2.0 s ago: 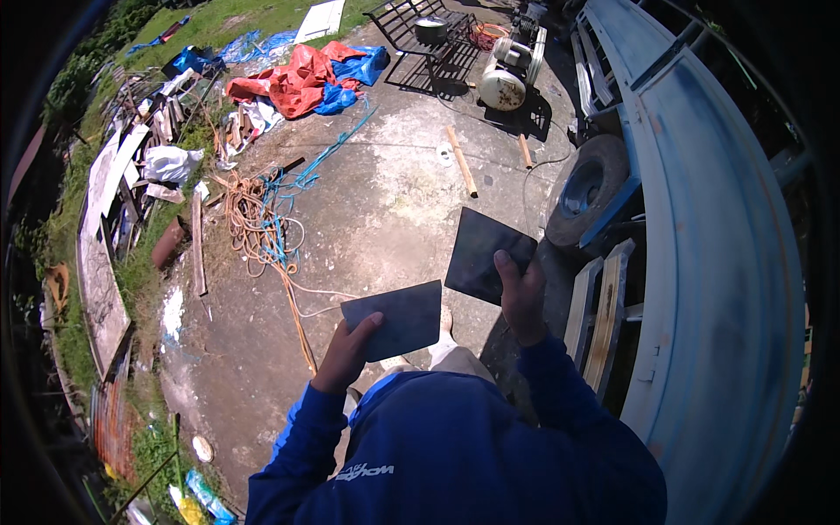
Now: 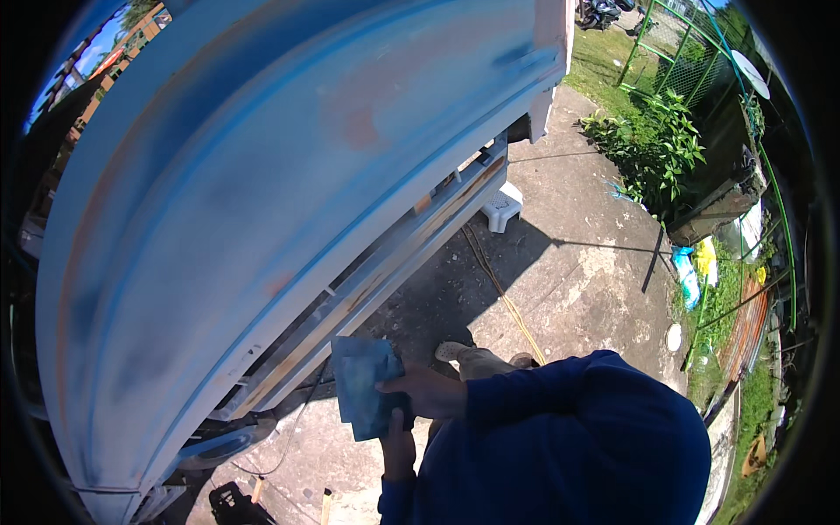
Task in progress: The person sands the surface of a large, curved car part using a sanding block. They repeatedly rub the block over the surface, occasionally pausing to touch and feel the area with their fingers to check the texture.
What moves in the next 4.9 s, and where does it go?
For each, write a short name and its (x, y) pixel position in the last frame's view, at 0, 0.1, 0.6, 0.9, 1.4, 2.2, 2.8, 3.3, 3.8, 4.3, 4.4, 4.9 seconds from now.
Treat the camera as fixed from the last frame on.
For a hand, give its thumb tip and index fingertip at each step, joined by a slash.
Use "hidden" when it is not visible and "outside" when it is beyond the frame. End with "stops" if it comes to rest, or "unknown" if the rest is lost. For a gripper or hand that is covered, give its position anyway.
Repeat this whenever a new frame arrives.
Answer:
thin rectangular metal scraper plate: (357, 391) (402, 376) (419, 363) (459, 389) (544, 266) (611, 167) hidden hidden hidden hidden hidden hidden
thin rectangular metal scraper plate: (374, 386) (417, 355) (428, 394) (486, 331) (568, 281) (631, 174) hidden hidden hidden hidden hidden hidden
left hand: (403, 412)/(394, 398) (423, 406)/(418, 401) (438, 405)/(426, 381) (470, 417)/(464, 399) (547, 274)/(545, 268) (605, 179)/(600, 185) (533, 227)/(529, 233) (566, 270)/(564, 282) (599, 232)/(599, 244) (607, 225)/(604, 239) (605, 229)/(607, 241) (599, 233)/(602, 244)
right hand: (380, 377)/(367, 367) (429, 345)/(416, 332) (445, 424)/(421, 401) (489, 332)/(479, 315) (567, 264)/(563, 244) (625, 155)/(618, 162) (599, 163)/(594, 166) (578, 164)/(570, 164) (584, 142)/(577, 142) (585, 139)/(578, 139) (585, 140)/(578, 141) (575, 147)/(567, 149)

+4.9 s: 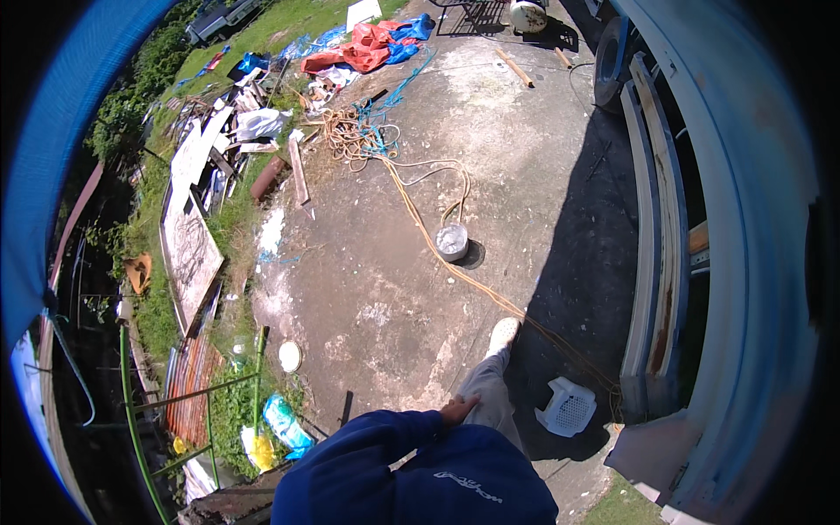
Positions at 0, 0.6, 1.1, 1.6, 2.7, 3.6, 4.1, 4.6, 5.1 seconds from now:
thin rectangular metal scraper plate: hidden hidden hidden hidden hidden outside (586, 463) (619, 477) (621, 498)
thin rectangular metal scraper plate: hidden hidden hidden hidden outside outside outside (662, 472) (660, 481)
left hand: (478, 396)/(458, 397) (492, 398)/(486, 389) (502, 438)/(510, 414) (500, 383)/(497, 381) (429, 414)/(426, 406) outside (584, 459)/(598, 449) (659, 463)/(662, 459) (659, 477)/(659, 477)
right hand: (543, 489)/(551, 481) (556, 487)/(562, 479) (541, 497)/(547, 488) (534, 499)/(543, 492) outside outside outside/(587, 524) (653, 489)/(655, 479) (653, 501)/(652, 491)

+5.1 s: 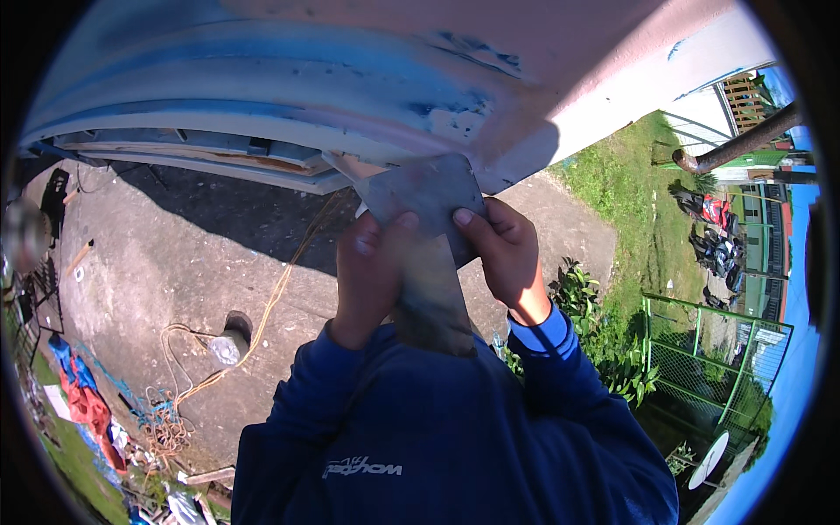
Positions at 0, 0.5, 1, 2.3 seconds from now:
thin rectangular metal scraper plate: (430, 291) (461, 291) (433, 351) (529, 297)
thin rectangular metal scraper plate: (424, 203) (464, 200) (536, 350) (543, 275)
left hand: (410, 217)/(417, 206) (443, 216)/(451, 213) (447, 287)/(443, 297) (508, 299)/(498, 277)
right hand: (461, 214)/(446, 206) (496, 217)/(491, 220) (539, 343)/(545, 343) (556, 280)/(552, 272)

